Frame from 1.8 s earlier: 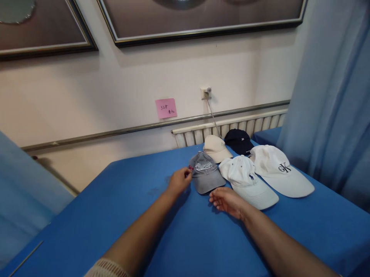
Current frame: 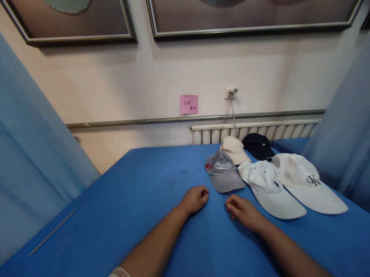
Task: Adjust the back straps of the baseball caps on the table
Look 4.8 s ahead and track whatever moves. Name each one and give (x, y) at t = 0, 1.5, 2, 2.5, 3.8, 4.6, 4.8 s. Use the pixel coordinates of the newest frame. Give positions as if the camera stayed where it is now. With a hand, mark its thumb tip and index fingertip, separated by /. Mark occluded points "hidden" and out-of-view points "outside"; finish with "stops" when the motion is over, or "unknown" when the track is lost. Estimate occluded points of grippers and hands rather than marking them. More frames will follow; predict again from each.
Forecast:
gray baseball cap with white lettering: (223, 171) (223, 171) (223, 171) (223, 171) (203, 181) (211, 181) (212, 181)
left hand: (207, 197)/(210, 197) (195, 151)/(179, 134) (196, 155)/(180, 139) (202, 177)/(192, 162) (177, 176)/(181, 174) (192, 178)/(191, 173) (193, 178)/(192, 173)
right hand: (227, 206)/(228, 209) (239, 151)/(249, 132) (238, 154)/(246, 134) (227, 168)/(225, 158) (229, 173)/(230, 170) (208, 180)/(207, 187) (210, 178)/(210, 187)

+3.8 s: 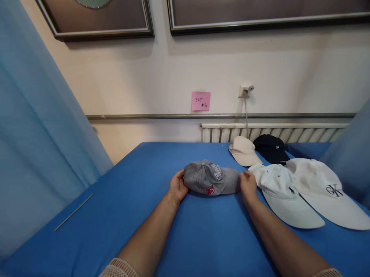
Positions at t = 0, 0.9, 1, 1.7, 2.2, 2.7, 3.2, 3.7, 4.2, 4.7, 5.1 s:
gray baseball cap with white lettering: (210, 178) (220, 178) stops
left hand: (186, 171)/(190, 170) (201, 175)/(200, 169) (202, 175)/(201, 170) (210, 186)/(213, 180) (210, 190)/(214, 184) (212, 186)/(212, 180) (214, 187)/(212, 180) (214, 191)/(213, 184) (214, 192)/(210, 186) (211, 191)/(215, 191) (207, 186)/(209, 187)
right hand: (239, 173)/(239, 170) (217, 178)/(215, 184) (219, 176)/(218, 185) (221, 180)/(219, 179) (215, 191)/(212, 186) (217, 184)/(216, 184) (215, 184)/(216, 184) (216, 189)/(216, 189) (213, 193)/(210, 185) stops

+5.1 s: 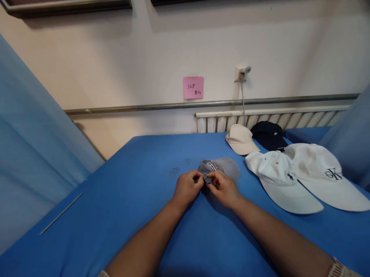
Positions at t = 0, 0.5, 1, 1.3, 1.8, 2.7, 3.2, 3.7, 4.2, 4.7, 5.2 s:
gray baseball cap with white lettering: (216, 169) (217, 169) (217, 169) (216, 170) (215, 170) (213, 172) (208, 181) (209, 183) (213, 159) (168, 149) (159, 167)
left hand: (202, 179)/(204, 180) (203, 179)/(208, 178) (204, 178)/(207, 178) (202, 176)/(204, 176) (194, 174)/(198, 172) (191, 173)/(195, 172) (176, 163)/(172, 158) (203, 187)/(206, 178) (186, 165)/(186, 165) (166, 156)/(164, 148) (148, 165)/(147, 165)
right hand: (210, 184)/(207, 179) (209, 184)/(208, 175) (209, 185)/(207, 175) (209, 184)/(207, 176) (209, 187)/(205, 179) (209, 182)/(212, 190) (225, 168)/(230, 160) (228, 163)/(228, 166) (235, 160)/(234, 154) (205, 188)/(204, 184) (203, 188)/(204, 187)

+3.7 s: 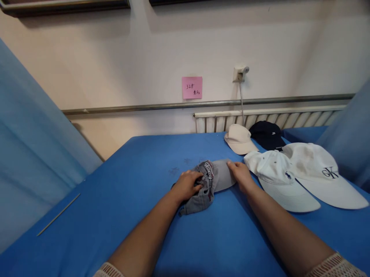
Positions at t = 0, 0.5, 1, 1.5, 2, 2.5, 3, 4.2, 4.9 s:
gray baseball cap with white lettering: (208, 182) (212, 158) (168, 148) (159, 167) stops
white baseball cap with small polo logo: (280, 177) (280, 177) (280, 177) (280, 177) (280, 177) (280, 176) (232, 176) (234, 174) (234, 174)
left hand: (203, 187)/(206, 178) (185, 164)/(186, 165) (165, 156)/(163, 148) (148, 165)/(146, 165) (193, 174)/(192, 166) (199, 183)/(201, 178) (198, 169)/(201, 171) (206, 181)/(206, 171) (208, 179)/(203, 181)
right hand: (227, 163)/(227, 166) (234, 160)/(233, 154) (204, 187)/(204, 184) (203, 188)/(203, 186) (205, 184)/(206, 182) (258, 172)/(254, 165) (227, 193)/(219, 194) (215, 185)/(211, 176) (208, 188)/(208, 179)

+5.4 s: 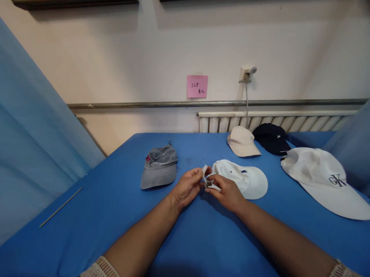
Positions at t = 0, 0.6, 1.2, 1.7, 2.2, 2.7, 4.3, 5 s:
white baseball cap with small polo logo: (237, 178) (238, 177) (238, 179) (238, 179) (227, 182) (222, 180) (158, 162) (160, 162)
left hand: (205, 172)/(206, 178) (211, 187)/(210, 187) (202, 180)/(203, 179) (211, 186)/(214, 187) (187, 163)/(187, 164) (197, 171)/(196, 168) (143, 171)/(143, 171) (208, 187)/(213, 183)
right hand: (207, 189)/(207, 180) (213, 188)/(213, 185) (213, 191)/(207, 184) (213, 185)/(214, 184) (234, 166)/(233, 164) (239, 167)/(237, 169) (216, 183)/(214, 181) (248, 155)/(252, 153)

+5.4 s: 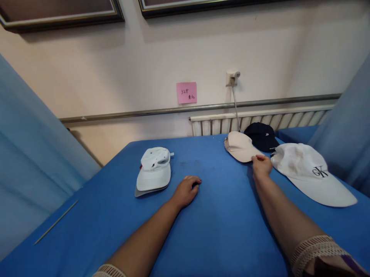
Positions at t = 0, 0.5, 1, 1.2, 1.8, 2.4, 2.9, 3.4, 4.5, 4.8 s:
beige baseball cap: (241, 147) (224, 150) (217, 171) (218, 171) (219, 171) (219, 172) (217, 170) (216, 171) (217, 169) (220, 170)
left hand: (200, 188)/(204, 185) (196, 176)/(194, 169) (191, 174)/(190, 167) (193, 176)/(191, 169) (204, 194)/(207, 186) (205, 191)/(204, 191) (201, 185)/(200, 186) (202, 191)/(200, 190) (186, 182)/(191, 180) (191, 189)/(196, 191)
right hand: (250, 156)/(255, 156) (244, 159)/(244, 155) (246, 158)/(246, 153) (219, 174)/(214, 169) (206, 193)/(200, 182) (207, 194)/(201, 186) (202, 191)/(200, 187) (202, 192)/(204, 190) (204, 187)/(204, 183) (229, 163)/(227, 162)

